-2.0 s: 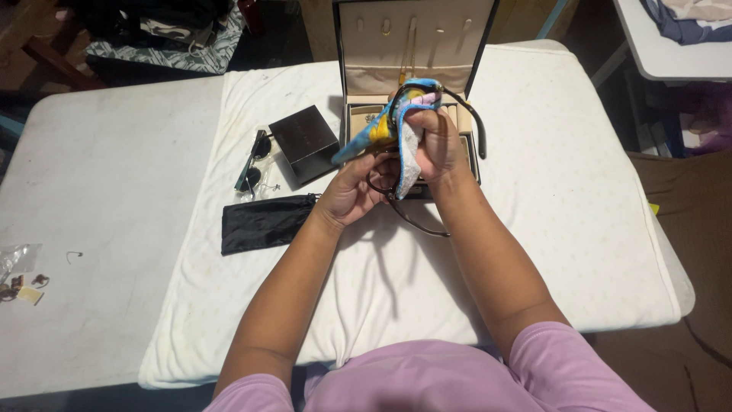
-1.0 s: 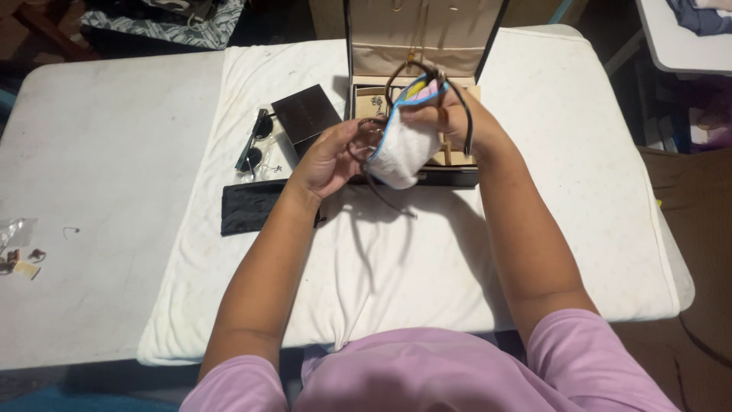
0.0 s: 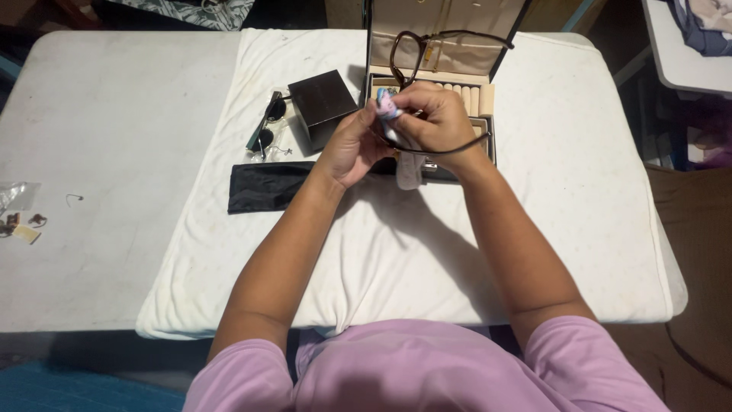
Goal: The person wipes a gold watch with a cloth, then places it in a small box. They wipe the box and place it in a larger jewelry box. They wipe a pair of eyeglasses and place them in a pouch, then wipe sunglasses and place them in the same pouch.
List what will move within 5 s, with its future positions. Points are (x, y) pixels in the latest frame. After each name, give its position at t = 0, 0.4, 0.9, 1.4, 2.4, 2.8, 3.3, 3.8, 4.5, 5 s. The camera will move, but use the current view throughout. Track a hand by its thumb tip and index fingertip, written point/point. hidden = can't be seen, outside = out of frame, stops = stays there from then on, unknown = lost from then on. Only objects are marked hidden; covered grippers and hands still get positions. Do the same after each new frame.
brown-framed eyeglasses: (403, 87) (403, 90) (333, 61) (331, 72) (311, 71) (320, 96) (323, 143) (318, 158) (353, 147) (351, 152)
white cloth with blue trim and colorful print: (399, 135) (397, 154) (386, 196) (374, 201) stops
left hand: (368, 101)/(393, 106) (364, 101)/(383, 101) (300, 84)/(333, 79) (305, 102)/(333, 93) (290, 87)/(312, 79) (278, 107)/(303, 110) (284, 122)/(312, 145) (293, 129)/(313, 159) (314, 169)/(307, 173) (308, 167)/(307, 172)
right hand: (396, 123)/(387, 113) (402, 138)/(384, 126) (368, 140)/(361, 104) (359, 92)/(346, 83) (311, 113)/(321, 33) (339, 60)/(327, 44) (345, 157)/(322, 105) (342, 171)/(330, 132) (376, 156)/(370, 122) (374, 163)/(368, 129)

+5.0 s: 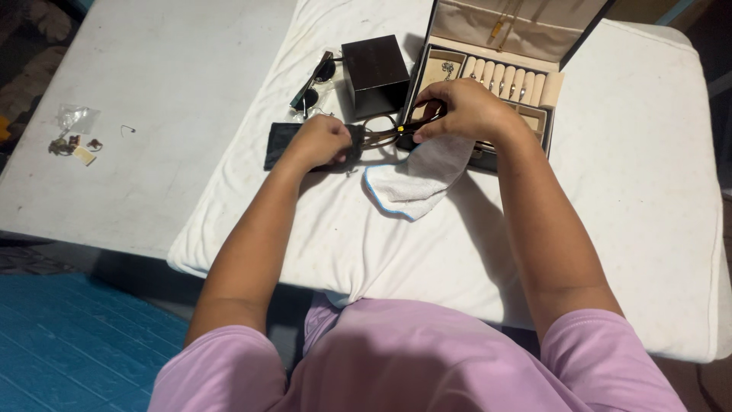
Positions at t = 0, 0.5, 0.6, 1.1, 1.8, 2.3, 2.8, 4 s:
brown-framed eyeglasses: (398, 127) (393, 116) (392, 115) (380, 111) hidden hidden hidden hidden
black drawstring pouch: (309, 147) (325, 140) (324, 139) (349, 132) (381, 113) (360, 104) (351, 105) (361, 111)
left hand: (351, 137)/(350, 142) (343, 117)/(342, 120) (342, 115)/(341, 119) (353, 108)/(349, 111) (379, 94)/(378, 99) (351, 71)/(355, 75) (348, 70)/(351, 76) (294, 47)/(293, 41)
right hand: (420, 142)/(419, 105) (415, 133)/(414, 99) (413, 132)/(413, 98) (395, 129)/(401, 84) (410, 16)/(398, 3) (388, 70)/(381, 71) (366, 83)/(375, 83) (435, 47)/(464, 72)

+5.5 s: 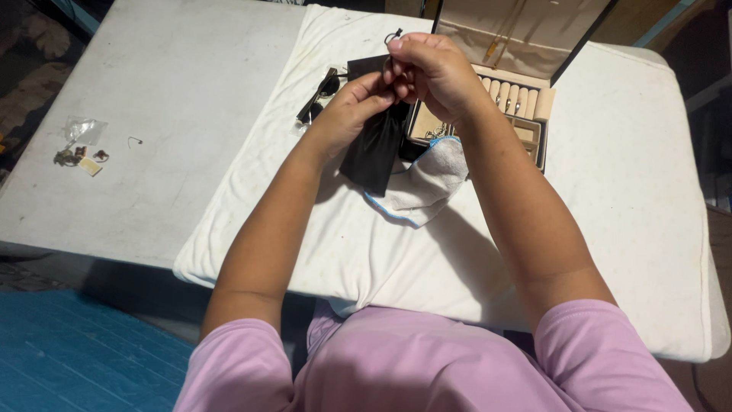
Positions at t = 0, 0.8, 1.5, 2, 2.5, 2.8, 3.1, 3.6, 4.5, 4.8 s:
black drawstring pouch: (375, 147) (394, 145) (510, 131) (674, 101) (680, 120) (665, 120) (645, 120) (661, 115) (640, 126) (646, 126)
left hand: (388, 95)/(402, 88) (436, 101)/(436, 96) (550, 69)/(540, 63) (714, 55)/(684, 56) outside/(717, 83) (700, 72)/(693, 78) (639, 69)/(642, 71) (693, 78)/(691, 83) (662, 73)/(656, 55) (666, 79)/(680, 46)
right hand: (398, 41)/(405, 64) (436, 51)/(435, 64) (549, 14)/(541, 22) (720, 48)/(723, 46) (718, 92)/(714, 93) (721, 88)/(714, 92) (721, 94)/(713, 93) (722, 68)/(725, 65) (682, 79)/(681, 74) (684, 80)/(684, 75)

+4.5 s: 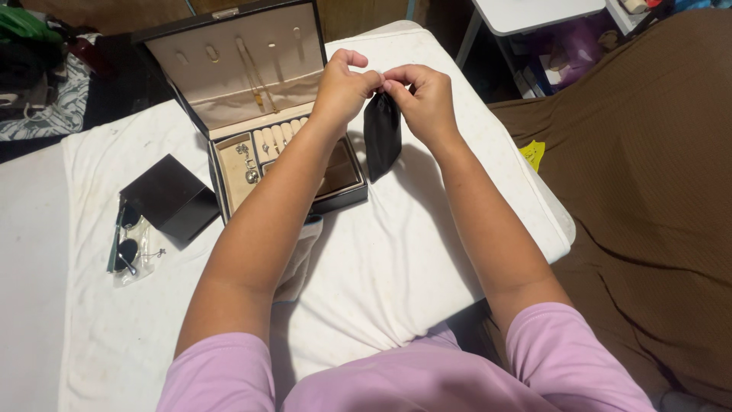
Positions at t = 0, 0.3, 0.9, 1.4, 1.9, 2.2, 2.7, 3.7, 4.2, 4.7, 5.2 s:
white cloth with blue trim and colorful print: (300, 259) (300, 259) (300, 259) (300, 259) (300, 259) (300, 259) (300, 259) (300, 259) (307, 259) (277, 205) (273, 205)
black drawstring pouch: (382, 134) (381, 135) (386, 118) (375, 122) (336, 118) (197, 173) (185, 218) (52, 279) stops
round metal-framed sunglasses: (125, 233) (125, 233) (125, 233) (125, 233) (125, 233) (125, 233) (125, 233) (127, 233) (82, 227) (126, 189) (211, 197)
left hand: (378, 77)/(367, 63) (379, 84)/(369, 56) (379, 81)/(375, 74) (363, 82)/(357, 82) (328, 64)/(327, 69) (227, 77)/(229, 72) (201, 155)/(192, 127) (77, 222)/(63, 208) (36, 247)/(30, 245) (76, 234)/(56, 235) (140, 235)/(135, 233)
right hand: (386, 82)/(382, 78) (387, 82)/(384, 79) (393, 72)/(390, 80) (387, 85)/(392, 89) (346, 102)/(350, 88) (252, 97)/(250, 98) (215, 153)/(225, 134) (97, 241)/(96, 213) (212, 309)/(214, 298) (218, 195)/(220, 196) (201, 221)/(188, 213)

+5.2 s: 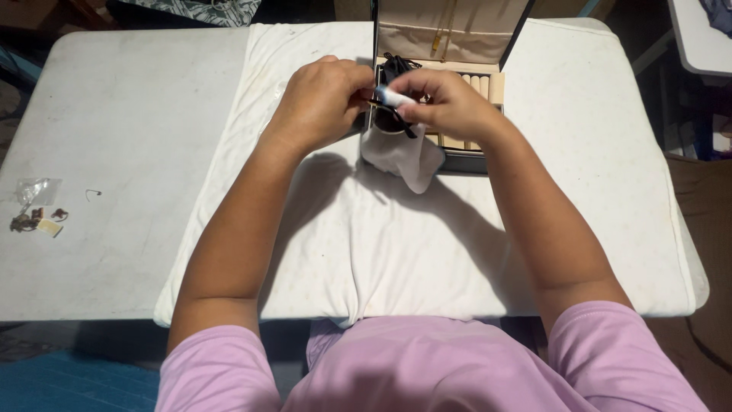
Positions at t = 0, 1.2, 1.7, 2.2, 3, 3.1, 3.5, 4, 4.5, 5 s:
white cloth with blue trim and colorful print: (403, 143) (415, 118) (417, 120) (428, 88) (445, 82) (440, 80) (463, 86) (472, 42) (443, 38) (440, 53)
round metal-framed sunglasses: (383, 105) (400, 81) (417, 66) (404, 65) (386, 67) (401, 64) (408, 75) (417, 89) (409, 102) (407, 125)
left hand: (361, 100)/(361, 96) (383, 74)/(378, 65) (410, 85)/(406, 81) (417, 87)/(415, 75) (393, 91)/(388, 85) (409, 88)/(403, 76) (443, 107)/(438, 104) (417, 54)/(422, 62) (416, 54)/(425, 55) (435, 76)/(433, 75)
right hand: (398, 113)/(390, 102) (437, 61)/(433, 60) (427, 79)/(421, 66) (453, 33)/(449, 29) outside/(483, 9) outside/(477, 13) outside/(509, 8) (523, 5)/(501, 1) (452, 20)/(458, 6) (449, 21)/(461, 8)

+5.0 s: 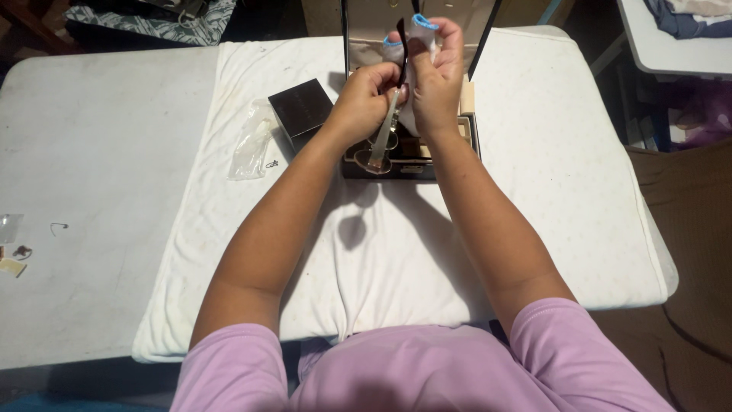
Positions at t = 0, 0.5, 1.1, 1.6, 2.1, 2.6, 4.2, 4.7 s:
white cloth with blue trim and colorful print: (414, 63) (414, 65) (390, 81) (394, 95) (393, 110) (423, 95) (314, 206) (331, 226)
round metal-framed sunglasses: (384, 137) (379, 139) (382, 122) (396, 124) (398, 129) (383, 88) (271, 70) (311, 102)
left hand: (408, 88)/(406, 88) (408, 109)/(411, 111) (387, 41)/(387, 37) (396, 48)/(391, 50) (400, 60)/(400, 53) (378, 20)/(378, 20) (208, 12)/(202, 37) (260, 61)/(260, 62)
right hand: (418, 36)/(429, 22) outside (400, 64)/(397, 41) (388, 76)/(377, 87) (391, 78)/(379, 90) (444, 72)/(415, 76) (316, 191)/(311, 183) (347, 87)/(336, 58)

